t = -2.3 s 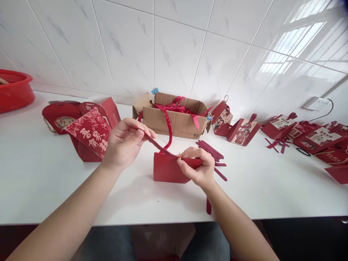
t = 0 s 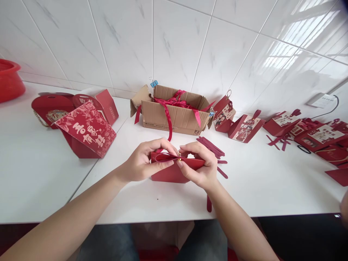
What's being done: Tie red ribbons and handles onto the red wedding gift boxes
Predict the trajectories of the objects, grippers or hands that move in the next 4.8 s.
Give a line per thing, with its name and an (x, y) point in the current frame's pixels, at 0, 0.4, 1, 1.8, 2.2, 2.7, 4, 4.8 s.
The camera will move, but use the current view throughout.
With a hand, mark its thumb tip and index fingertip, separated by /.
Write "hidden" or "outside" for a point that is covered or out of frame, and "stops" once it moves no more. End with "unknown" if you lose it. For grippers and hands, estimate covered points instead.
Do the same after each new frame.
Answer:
plain red gift box: (173, 170) (173, 170) (174, 169) (177, 167) (180, 168) (260, 140) (256, 144) (256, 144)
red floral gift box with gold characters: (86, 130) (86, 130) (86, 130) (86, 130) (86, 130) (91, 130) (186, 155) (191, 155)
dark red handle strap: (164, 157) (165, 157) (164, 156) (170, 149) (195, 144) (285, 123) (276, 126) (276, 126)
left hand: (174, 161)/(175, 160) (174, 160)/(176, 159) (172, 161)/(176, 149) (171, 156)/(174, 144) (201, 144)/(198, 144) (95, 127)/(28, 95) (163, 117)/(164, 103) (148, 139)/(155, 134)
right hand: (179, 162)/(180, 154) (180, 161)/(181, 160) (179, 161)/(181, 161) (182, 157)/(180, 151) (184, 154)/(187, 154) (274, 130)/(277, 131) (191, 143)/(191, 142) (198, 143)/(196, 142)

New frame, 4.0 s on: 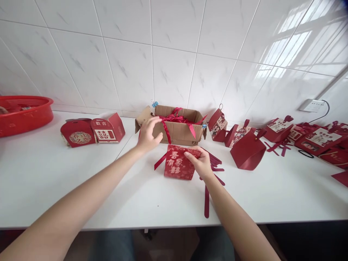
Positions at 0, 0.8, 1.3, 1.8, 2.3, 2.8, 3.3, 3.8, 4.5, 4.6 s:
red floral gift box with gold characters: (181, 162) (185, 163) (186, 164) (187, 164) (187, 164) (187, 164) (183, 157) (172, 164) (175, 162) (176, 161)
dark red handle strap: hidden hidden hidden hidden hidden (164, 112) (158, 147) hidden hidden hidden
left hand: (162, 132)/(163, 121) (151, 151)/(156, 146) (164, 141)/(167, 142) (165, 138)/(168, 138) (165, 140)/(167, 140) (161, 102)/(159, 100) (161, 144)/(158, 142) (167, 166)/(172, 169) (164, 170)/(174, 173) (164, 169)/(175, 173)
right hand: (185, 152)/(186, 152) (191, 152)/(190, 152) (191, 153)/(188, 153) (191, 153)/(189, 153) (191, 153)/(188, 153) (192, 153)/(188, 152) (187, 146)/(184, 145) (177, 162)/(174, 159) (180, 157)/(187, 147) (182, 157)/(190, 146)

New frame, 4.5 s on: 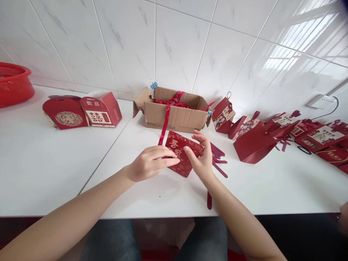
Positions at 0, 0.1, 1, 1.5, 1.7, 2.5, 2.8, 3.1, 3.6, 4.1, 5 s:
red floral gift box with gold characters: (183, 153) (184, 152) (183, 150) (181, 150) (181, 149) (180, 156) (180, 156) (180, 156) (180, 161) (179, 165) (189, 156)
left hand: (168, 161)/(180, 165) (168, 160)/(181, 165) (174, 168)/(185, 172) (177, 172)/(183, 175) (176, 170)/(184, 172) (172, 154)/(179, 156) (170, 153)/(179, 154) (171, 152)/(179, 155) (178, 160)/(175, 159) (183, 172)/(173, 161) (176, 161)/(167, 162)
right hand: (187, 147)/(194, 137) (190, 148)/(199, 136) (185, 162)/(183, 164) (186, 164)/(183, 167) (184, 162)/(182, 164) (185, 156)/(178, 149) (186, 156)/(178, 149) (184, 157)/(176, 150) (180, 167)/(180, 158) (180, 178)/(186, 174) (201, 144)/(206, 147)

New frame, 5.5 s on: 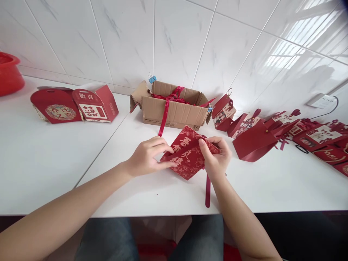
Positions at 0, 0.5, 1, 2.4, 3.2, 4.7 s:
red floral gift box with gold characters: (186, 153) (177, 165) (172, 175) (175, 173) (175, 175) (171, 175)
dark red handle strap: (166, 156) (163, 143) (166, 167) (172, 165) stops
left hand: (175, 162)/(172, 155) (149, 129)/(143, 124) (162, 162)/(179, 155) (176, 160)/(180, 158) (177, 164)/(183, 164) (171, 166)/(178, 162)
right hand: (201, 141)/(205, 145) (184, 161)/(189, 163) (180, 175)/(185, 173) (180, 168)/(182, 166) (179, 167)/(190, 159) (181, 167)/(187, 157)

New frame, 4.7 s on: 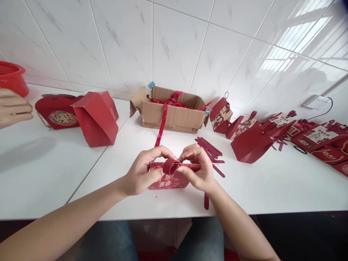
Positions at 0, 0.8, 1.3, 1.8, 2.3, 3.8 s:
red floral gift box with gold characters: (170, 176) (176, 157) (176, 161) (176, 161) (181, 161) (187, 160)
dark red handle strap: (170, 167) (171, 172) (172, 168) (171, 168) (175, 175) (190, 145)
left hand: (169, 168)/(176, 164) (171, 162)/(175, 168) (174, 165)/(184, 157) (175, 164)/(178, 167) (172, 167)/(174, 169) (181, 146)/(186, 141)
right hand: (178, 168)/(185, 158) (179, 167)/(178, 163) (182, 164)/(180, 167) (181, 166)/(181, 167) (177, 175)/(182, 166) (186, 151)/(192, 145)

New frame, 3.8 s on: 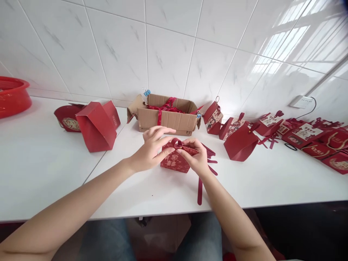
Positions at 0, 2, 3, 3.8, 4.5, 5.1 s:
red floral gift box with gold characters: (177, 158) (221, 133) (219, 136) stops
plain red gift box: (97, 128) (86, 121) (161, 147) (166, 146) (166, 148) (166, 149)
dark red handle strap: (176, 144) (231, 123) stops
left hand: (173, 147)/(177, 142) (116, 122)/(71, 102) (156, 155)/(147, 132) (152, 118)/(151, 111) (144, 139)/(150, 137) (163, 123)/(169, 126)
right hand: (177, 151)/(183, 145) (213, 135)/(231, 130) (171, 158)/(169, 150) (173, 154)/(170, 151) (172, 159)/(171, 153) (169, 161)/(168, 153)

